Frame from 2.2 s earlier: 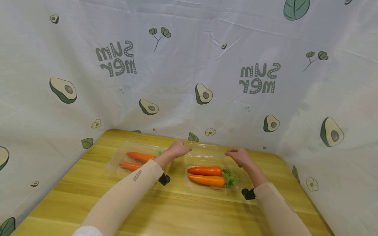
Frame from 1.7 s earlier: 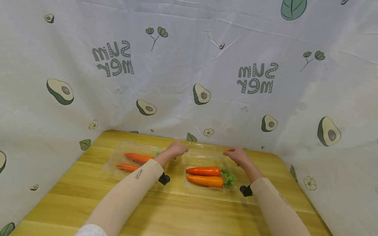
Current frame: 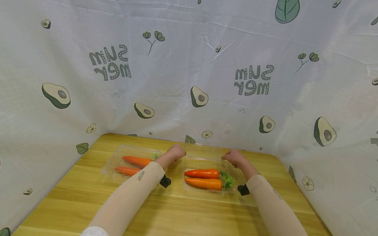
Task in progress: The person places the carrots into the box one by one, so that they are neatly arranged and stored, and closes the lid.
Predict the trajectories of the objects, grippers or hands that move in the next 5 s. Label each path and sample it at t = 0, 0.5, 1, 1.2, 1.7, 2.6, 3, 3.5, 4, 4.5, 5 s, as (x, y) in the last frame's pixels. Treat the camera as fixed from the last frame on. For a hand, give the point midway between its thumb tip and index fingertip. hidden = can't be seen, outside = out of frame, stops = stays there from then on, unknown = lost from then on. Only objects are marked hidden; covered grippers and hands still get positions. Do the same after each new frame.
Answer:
left hand: (189, 155) (190, 155) (189, 154) (190, 153) (190, 152) (192, 149) stops
right hand: (229, 159) (230, 159) (230, 160) (231, 161) (230, 159) (233, 155) (234, 156) (235, 156) (239, 152) stops

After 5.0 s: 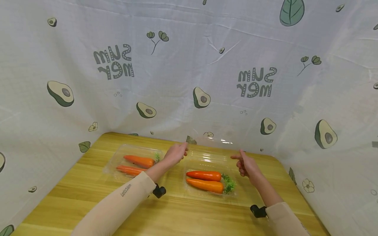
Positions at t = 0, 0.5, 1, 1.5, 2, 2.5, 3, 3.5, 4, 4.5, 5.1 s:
clear plastic clamshell box: (210, 168) (211, 170) (211, 174) stops
left hand: (194, 148) (195, 151) (195, 156) (195, 159) (196, 161) (195, 163) (194, 165) (193, 170) (194, 183) (195, 191) (196, 191)
right hand: (243, 155) (242, 157) (242, 162) (240, 163) (240, 165) (240, 167) stops

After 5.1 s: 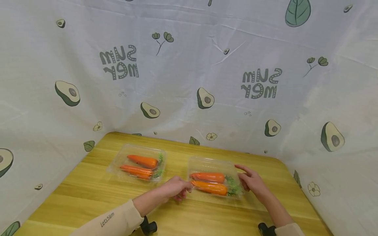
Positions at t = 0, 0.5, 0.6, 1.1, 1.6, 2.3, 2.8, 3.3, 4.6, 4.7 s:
right hand: (244, 170) (246, 177) (247, 178) (248, 190) (247, 195) (245, 198) stops

